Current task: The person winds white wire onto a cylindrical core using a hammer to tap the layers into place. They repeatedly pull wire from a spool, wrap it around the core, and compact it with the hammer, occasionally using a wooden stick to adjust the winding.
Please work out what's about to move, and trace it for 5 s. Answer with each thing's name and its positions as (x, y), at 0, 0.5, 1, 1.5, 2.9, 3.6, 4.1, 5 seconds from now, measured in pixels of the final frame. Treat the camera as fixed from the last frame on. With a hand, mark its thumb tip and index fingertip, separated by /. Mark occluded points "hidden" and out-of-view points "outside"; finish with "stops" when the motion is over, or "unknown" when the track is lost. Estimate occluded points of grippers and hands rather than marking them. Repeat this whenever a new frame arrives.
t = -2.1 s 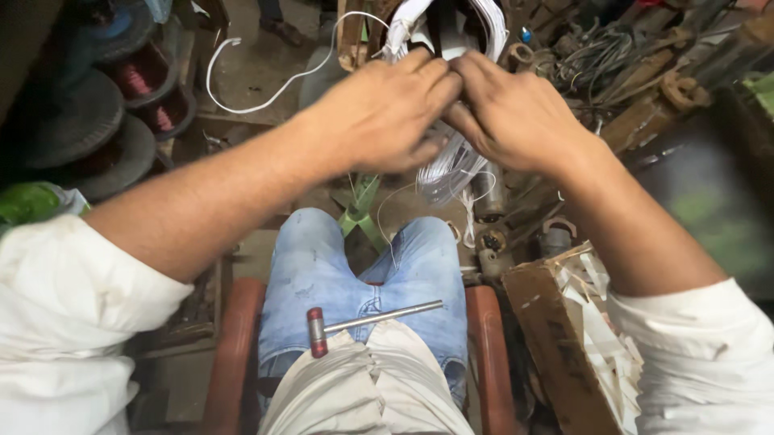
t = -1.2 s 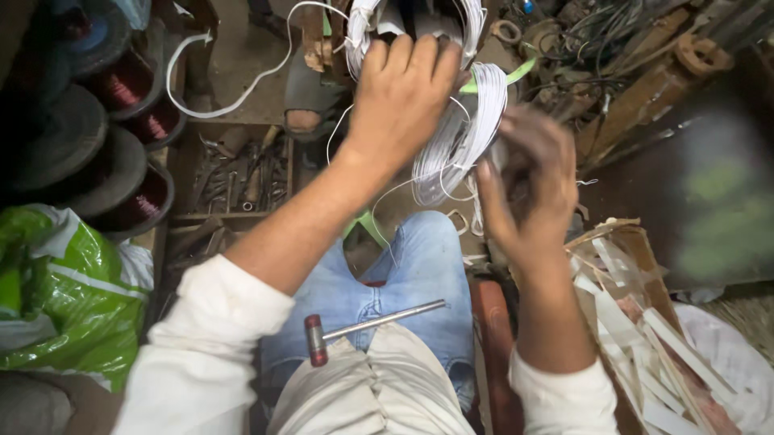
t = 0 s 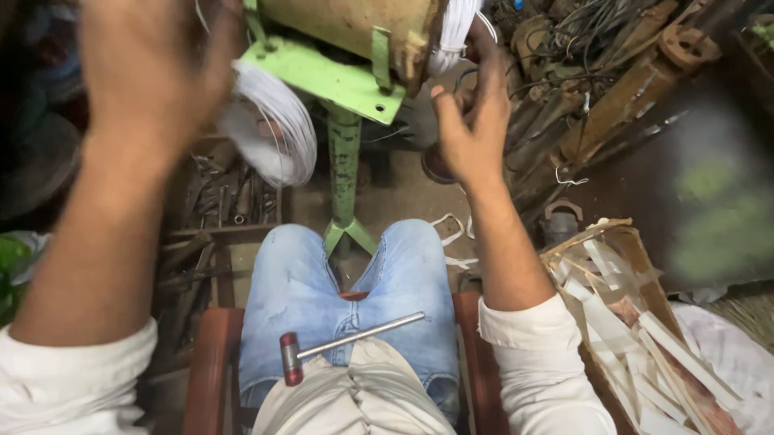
motor stator with white windings: (351, 22) (363, 44) (354, 47) (362, 40) (360, 43) (362, 45) (392, 26) (316, 36)
loose coil of white wire: hidden (237, 50) (237, 50) (237, 50) (237, 50) (237, 50) (290, 62) (406, 89)
right hand: (438, 94)/(478, 31) (382, 148)/(365, 79) (396, 136)/(384, 92) (412, 120)/(393, 75) (370, 105)/(382, 86) (376, 134)/(362, 95) (406, 125)/(418, 82) (352, 126)/(344, 79)

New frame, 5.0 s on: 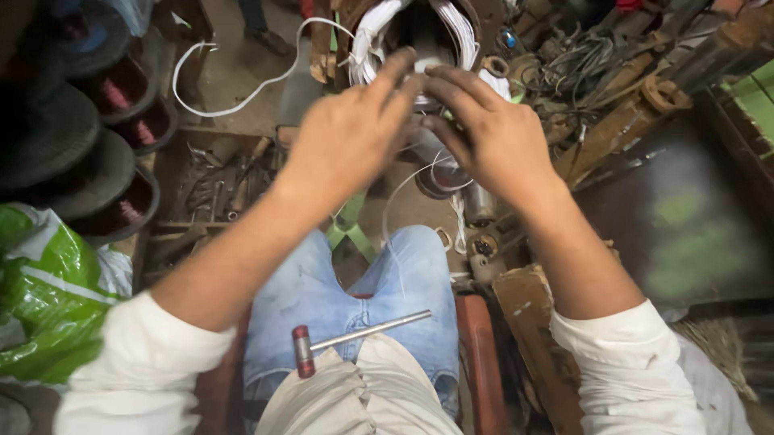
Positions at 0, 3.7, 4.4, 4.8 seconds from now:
motor stator with white windings: (414, 42) (412, 76) (412, 76) (410, 61)
flat wooden stick: hidden (273, 180) (440, 217) (477, 117)
flat wooden stick: hidden (289, 204) (495, 257) (515, 117)
left hand: (397, 128)/(411, 87) (229, 251)/(215, 242) (374, 222)/(388, 187) (436, 146)/(424, 120)
right hand: (428, 123)/(429, 82) (434, 298)/(435, 296) (516, 264)/(529, 255) (535, 180)/(552, 181)

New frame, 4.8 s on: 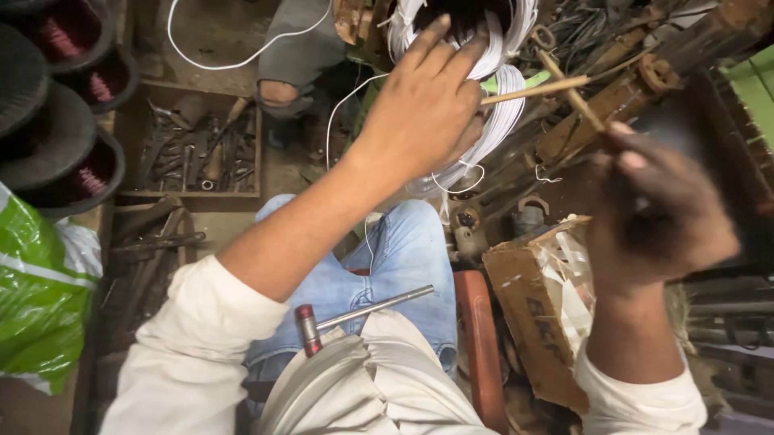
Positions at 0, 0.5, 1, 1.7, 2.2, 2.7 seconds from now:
flat wooden stick: (526, 93) (506, 121) (502, 123) (489, 144) (487, 146) (507, 165)
flat wooden stick: (574, 97) (518, 62) (499, 48) stops
left hand: (476, 123)/(465, 93) (461, 117)/(464, 99) (462, 106)/(461, 95) (456, 115)/(447, 98) (465, 132)/(454, 112) (468, 143)/(467, 113)
right hand: (604, 168)/(630, 171) (561, 136)/(571, 143) (519, 106)/(518, 104) (514, 115)/(516, 93) (399, 272)/(408, 258) (512, 179)/(526, 170)

